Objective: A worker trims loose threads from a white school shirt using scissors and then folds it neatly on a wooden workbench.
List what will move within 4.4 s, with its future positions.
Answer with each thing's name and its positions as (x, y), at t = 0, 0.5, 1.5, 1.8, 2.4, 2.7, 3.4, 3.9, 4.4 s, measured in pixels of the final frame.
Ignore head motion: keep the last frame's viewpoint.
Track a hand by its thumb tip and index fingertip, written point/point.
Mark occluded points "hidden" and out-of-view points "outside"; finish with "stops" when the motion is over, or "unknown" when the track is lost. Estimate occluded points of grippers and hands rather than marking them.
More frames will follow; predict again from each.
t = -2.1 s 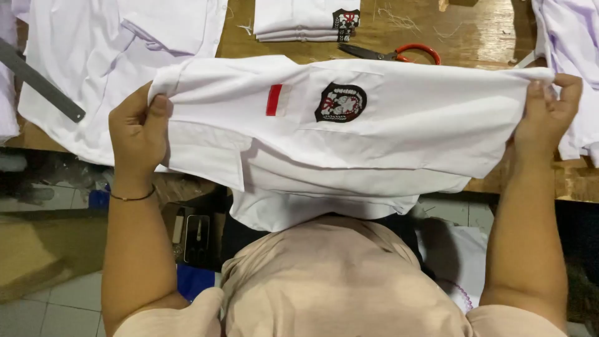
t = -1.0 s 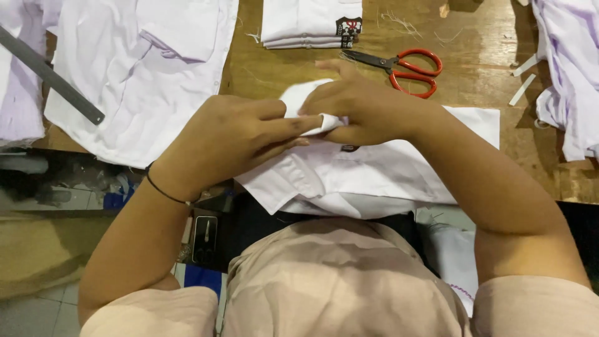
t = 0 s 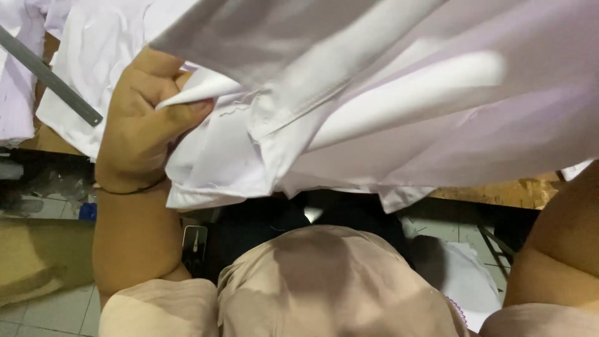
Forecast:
white school shirt with badge: (365, 112) (351, 126) (355, 125) (358, 130) (342, 128) (336, 130) (350, 131) (339, 135) (350, 131)
left hand: (210, 102)/(212, 91) (278, 83)/(285, 82) (300, 85)/(294, 53) (337, 103)/(337, 75) (409, 143)/(410, 143) (405, 109)/(398, 92) (350, 124)/(328, 142) (264, 115)/(254, 104) (311, 155)/(322, 129)
right hand: (538, 21)/(537, 13) (454, 35)/(452, 30) (438, 44)/(434, 44) (424, 43)/(429, 52) (412, 45)/(409, 48) (412, 50)/(408, 51) (410, 55)/(406, 54) (391, 73)/(420, 36) (300, 201)/(323, 146)

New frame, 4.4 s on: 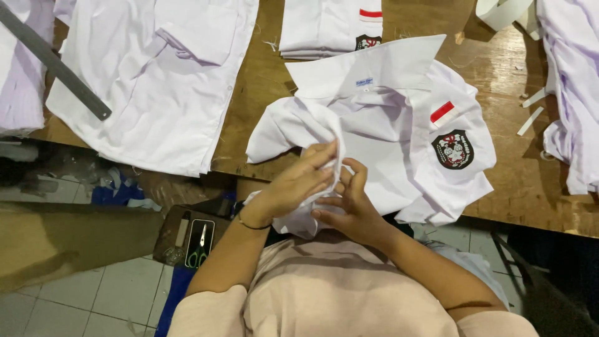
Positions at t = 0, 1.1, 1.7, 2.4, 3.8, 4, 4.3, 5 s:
white school shirt with badge: (370, 145) (388, 158) (370, 165) (369, 166) (376, 171) (377, 168) (372, 168) (368, 167)
left hand: (326, 170)/(340, 141) (287, 105)/(287, 107) (255, 102)/(248, 118) (262, 116)/(262, 122) (264, 132)/(246, 146) (267, 138)/(264, 145) (317, 154)/(319, 137) (341, 171)/(340, 139)
right hand: (311, 216)/(339, 158) (462, 163)/(452, 151) (481, 145)/(475, 149) (476, 150)/(474, 143) (488, 157)/(488, 150) (491, 153)/(493, 139) (455, 105)/(457, 97) (421, 103)/(427, 82)

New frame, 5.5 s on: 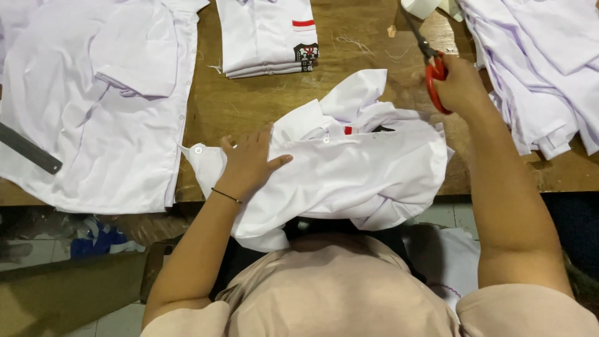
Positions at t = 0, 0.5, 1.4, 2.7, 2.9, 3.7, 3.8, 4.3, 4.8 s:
white school shirt with badge: (332, 164) (330, 168) (313, 164) (304, 163) (294, 166) (299, 141) (296, 155) (300, 153) (292, 150)
red-handled scissors: (430, 58) (405, 101) (421, 94) (406, 144) (422, 145) (464, 112) (437, 140) (432, 157) (415, 150)
left hand: (289, 155)/(270, 127) (298, 157)/(285, 126) (314, 137)/(326, 115) (210, 216)/(191, 217) (192, 207)/(187, 196) (178, 164)/(163, 159) (191, 186)/(172, 176) (231, 169)/(217, 140) (354, 134)/(356, 129)
right hand: (434, 79)/(435, 83) (406, 133)/(414, 116) (397, 111)/(412, 114) (382, 176)/(400, 166) (398, 161)/(409, 156) (434, 135)/(459, 132) (415, 162)/(439, 159) (414, 173)/(434, 168) (406, 167)/(402, 169)

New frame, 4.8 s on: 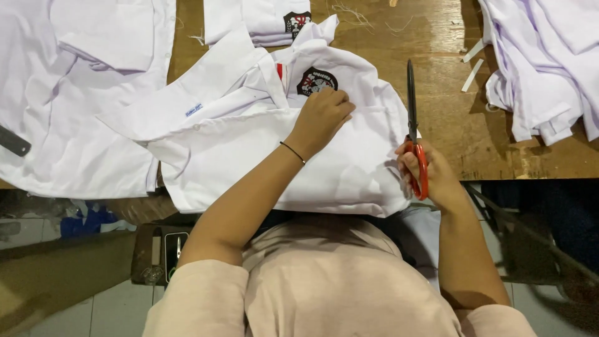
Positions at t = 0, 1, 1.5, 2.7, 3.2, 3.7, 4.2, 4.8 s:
white school shirt with badge: (281, 131) (272, 127) (269, 130) (265, 133) (262, 133) (260, 133) (267, 138) (267, 138)
red-handled scissors: (414, 139) (408, 144) (406, 146) (381, 135) (378, 132) (376, 129) (387, 128) (404, 138)
left hand: (349, 115)/(351, 109) (341, 111)/(337, 112) (333, 114)/(336, 105) (329, 90)/(331, 95) (329, 89)/(331, 93) (330, 90)/(332, 94) (327, 83)/(330, 86) (377, 63)/(388, 19)
right hand: (402, 152)/(397, 154) (396, 167)/(403, 157) (397, 168)/(402, 157) (386, 163)/(401, 136) (381, 157)/(396, 132) (381, 151)/(396, 131) (387, 149)/(403, 131) (398, 153)/(395, 154)

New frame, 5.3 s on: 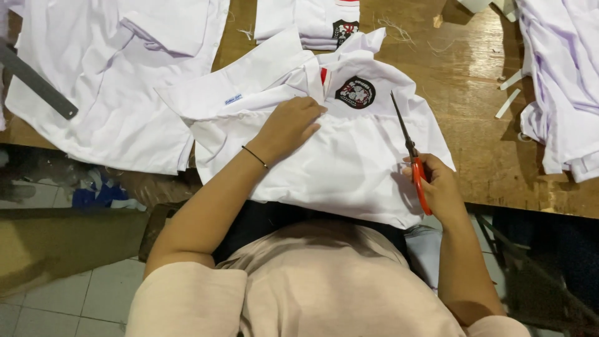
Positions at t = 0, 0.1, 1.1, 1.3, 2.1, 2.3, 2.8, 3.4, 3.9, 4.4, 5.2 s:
white school shirt with badge: (318, 136) (317, 137) (309, 134) stops
red-handled scissors: (412, 152) (408, 152) (375, 139) (376, 133) (373, 127) (372, 126) (370, 126) (369, 125) (365, 124) (385, 126) (441, 156)
left hand: (319, 124)/(323, 114) (323, 122)/(326, 112) (315, 102)/(314, 105) (315, 102)/(315, 104) (320, 104)/(319, 105) (320, 104)/(318, 105) (320, 103)/(319, 104) (322, 104)/(320, 105) (321, 104)/(320, 105) (307, 87)/(304, 94) (413, 90)/(439, 42)
right hand: (402, 171)/(407, 164) (399, 170)/(405, 163) (377, 162)/(394, 139) (382, 157)/(396, 131) (379, 147)/(393, 125) (379, 148)/(393, 126) (377, 147)/(391, 125) (374, 145)/(389, 123) (368, 144)/(382, 122) (388, 145)/(401, 125) (451, 161)/(417, 169)

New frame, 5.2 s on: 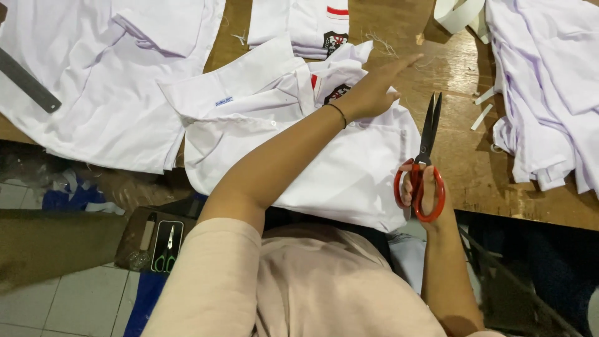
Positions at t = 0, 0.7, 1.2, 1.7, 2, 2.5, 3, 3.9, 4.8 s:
red-handled scissors: (422, 159) (441, 145) (416, 124) (449, 132) (470, 134) (407, 123) (398, 114) (404, 138) (319, 180)
left hand: (397, 98)/(421, 54) (252, 137)/(261, 131) (252, 148)/(257, 141) (357, 151)/(367, 142) (375, 160)/(383, 153) (253, 128)/(255, 115) (250, 126)/(255, 118) (286, 141)/(287, 135) (276, 129)/(275, 135)
right hand: (431, 164)/(400, 171) (411, 159)/(433, 156) (410, 147)/(422, 140) (424, 146)/(438, 142) (443, 141)/(461, 146) (389, 137)/(398, 134) (385, 133)/(399, 128) (387, 147)/(400, 144) (325, 175)/(318, 205)

